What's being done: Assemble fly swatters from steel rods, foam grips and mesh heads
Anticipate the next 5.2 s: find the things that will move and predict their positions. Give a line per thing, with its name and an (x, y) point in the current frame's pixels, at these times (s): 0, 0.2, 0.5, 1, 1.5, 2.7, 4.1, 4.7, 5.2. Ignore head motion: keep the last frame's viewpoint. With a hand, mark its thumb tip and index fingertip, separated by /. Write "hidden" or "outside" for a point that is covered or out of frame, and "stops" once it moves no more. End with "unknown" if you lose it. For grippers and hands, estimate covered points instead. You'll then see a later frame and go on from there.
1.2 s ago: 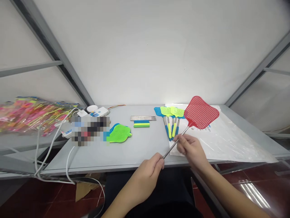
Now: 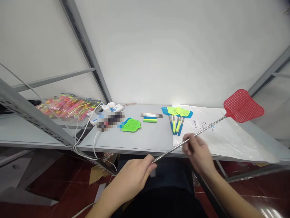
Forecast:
red fly swatter: (243, 107) (254, 108) (270, 104) (278, 124) hidden (260, 111) (176, 117) (175, 119) (189, 104)
left hand: (154, 165)/(150, 171) (150, 165)/(144, 171) (149, 162)/(143, 168) (132, 157)/(129, 159) (125, 155)/(123, 158) (137, 124)/(140, 135) (121, 144)/(125, 150) (135, 132)/(138, 139) (171, 121)/(172, 121)
right hand: (190, 134)/(185, 138) (190, 135)/(186, 141) (219, 124)/(214, 130) (212, 131)/(203, 136) (235, 124)/(225, 129) (193, 120)/(187, 122) (173, 118)/(167, 118) (168, 119)/(165, 121) (176, 117)/(178, 122)

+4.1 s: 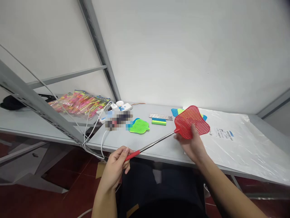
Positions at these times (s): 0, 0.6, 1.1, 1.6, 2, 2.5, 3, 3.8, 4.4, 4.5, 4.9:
red fly swatter: (191, 122) (189, 125) (205, 111) (190, 108) (186, 110) (185, 112) (189, 113) stops
green foam grip: (159, 124) (159, 124) (159, 124) (159, 124) (159, 124) (159, 124) (159, 124) (159, 124) (161, 129) (162, 132) (170, 132)
telescopic steel rod: hidden hidden hidden hidden hidden hidden hidden (159, 114) (176, 116) (181, 122) (183, 127)
left hand: (129, 148)/(133, 155) (145, 136)/(148, 144) (185, 126)/(185, 127) (193, 128)/(195, 128) (190, 128)/(192, 128) (182, 134)/(183, 133) (180, 133)/(181, 131) (148, 126)/(150, 126) (159, 130)/(159, 127) (159, 131)/(160, 128) (162, 130)/(166, 129)
right hand: (190, 125)/(181, 123) (183, 125)/(178, 127) (191, 122)/(192, 128) (190, 118)/(195, 124) (188, 120)/(193, 126) (185, 120)/(189, 126) (188, 121)/(191, 127) (161, 114)/(163, 116) (179, 116)/(181, 118) (184, 122)/(185, 124) (191, 127)/(190, 129)

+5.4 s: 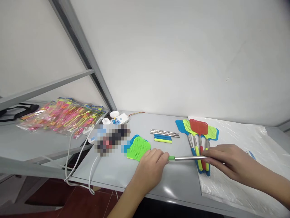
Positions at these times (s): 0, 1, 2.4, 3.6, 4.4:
green foam grip: (171, 158) (149, 167) hidden hidden hidden
telescopic steel rod: (191, 158) (149, 167) (157, 146) (181, 147) (181, 151)
green mesh swatter head: (138, 148) (138, 148) (206, 127) (216, 135) (212, 136)
left hand: (163, 159)/(167, 159) (144, 172)/(145, 174) (151, 153)/(148, 160) (174, 150)/(174, 152) (174, 154)/(170, 164)
right hand: (206, 159)/(203, 161) (148, 169)/(153, 171) (220, 148)/(222, 151) (219, 136)/(217, 146) (213, 137)/(213, 150)

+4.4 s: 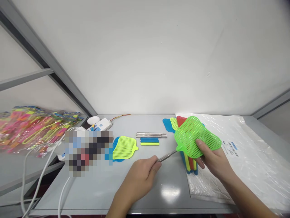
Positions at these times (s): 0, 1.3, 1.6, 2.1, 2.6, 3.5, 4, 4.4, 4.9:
green foam grip: hidden hidden (141, 214) outside outside outside (104, 203) (96, 203) (101, 201)
telescopic steel rod: (167, 156) (168, 159) (163, 161) (171, 162) (178, 163) (181, 160) (196, 153) (201, 151) (209, 153)
green mesh swatter head: (196, 137) (186, 130) (175, 138) (185, 134) (205, 123) (243, 122) (272, 117) outside hidden
left hand: (159, 162)/(156, 173) (166, 166)/(167, 179) (163, 164)/(168, 173) (169, 170)/(169, 184) (166, 180)/(166, 196) (150, 182)/(144, 194) (157, 175)/(150, 187) (152, 175)/(142, 187) (153, 177)/(145, 188)
right hand: (197, 140)/(198, 153) (176, 139)/(185, 145) (168, 146)/(176, 157) (177, 143)/(179, 150) (180, 151)/(176, 162) (211, 135)/(207, 141) (187, 152)/(183, 159) (220, 136)/(212, 142) (223, 140)/(217, 148)

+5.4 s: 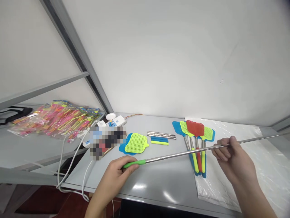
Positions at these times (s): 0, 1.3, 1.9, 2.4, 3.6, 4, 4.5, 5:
green foam grip: (134, 163) (139, 167) (189, 163) (205, 166) hidden (195, 163) stops
telescopic steel rod: (212, 148) (165, 158) (201, 150) (196, 141) (195, 144) stops
green mesh swatter head: hidden (200, 143) (223, 132) (191, 122) (191, 128) stops
neon yellow foam grip: (159, 143) (159, 143) (159, 143) (159, 143) (159, 143) (159, 143) (160, 145) (163, 151)
telescopic steel rod: hidden hidden hidden hidden hidden (159, 133) (160, 131) (179, 133)
left hand: (137, 165)/(138, 166) (143, 165)/(144, 168) (184, 164)/(185, 165) (199, 160)/(196, 147) (159, 153)/(161, 154) (138, 156)/(139, 147) (156, 152)/(157, 147) (161, 153)/(163, 151)
right hand: (231, 136)/(224, 143) (210, 142)/(196, 136) (198, 150)/(192, 147) (198, 143)/(201, 155) (178, 146)/(184, 151) (162, 132)/(165, 135) (164, 129)/(166, 132) (184, 132)/(187, 134)

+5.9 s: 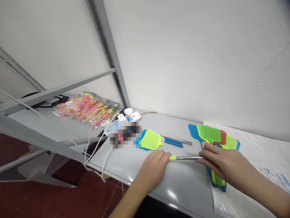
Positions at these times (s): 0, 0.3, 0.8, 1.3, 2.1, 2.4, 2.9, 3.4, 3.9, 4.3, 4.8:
neon yellow foam grip: (172, 158) (161, 161) (153, 167) (151, 168) (139, 168) (135, 168) hidden hidden hidden hidden hidden
telescopic steel rod: (189, 158) (177, 161) (152, 170) (153, 169) (131, 155) (137, 146) (155, 147) (195, 155) (194, 158) (194, 159) (191, 159)
neon yellow mesh swatter head: (151, 140) (151, 140) (151, 140) (151, 140) (150, 141) (152, 143) (188, 137) (231, 152) (230, 157) stops
left hand: (166, 160)/(170, 160) (159, 165)/(160, 163) (143, 172)/(145, 171) (144, 171)/(144, 175) (127, 166)/(130, 172) (135, 153)/(137, 162) (151, 154)/(156, 160) (184, 158)/(185, 156) (184, 161)/(184, 157) (183, 161)/(183, 157) (180, 161)/(182, 156)
right hand: (200, 159)/(203, 160) (188, 163)/(191, 161) (151, 171)/(161, 170) (159, 168)/(158, 174) (144, 141)/(148, 131) (145, 143)/(147, 128) (189, 129)/(188, 126) (250, 154)/(243, 148) (250, 159)/(243, 154) (247, 158)/(241, 153) (244, 161)/(240, 156)

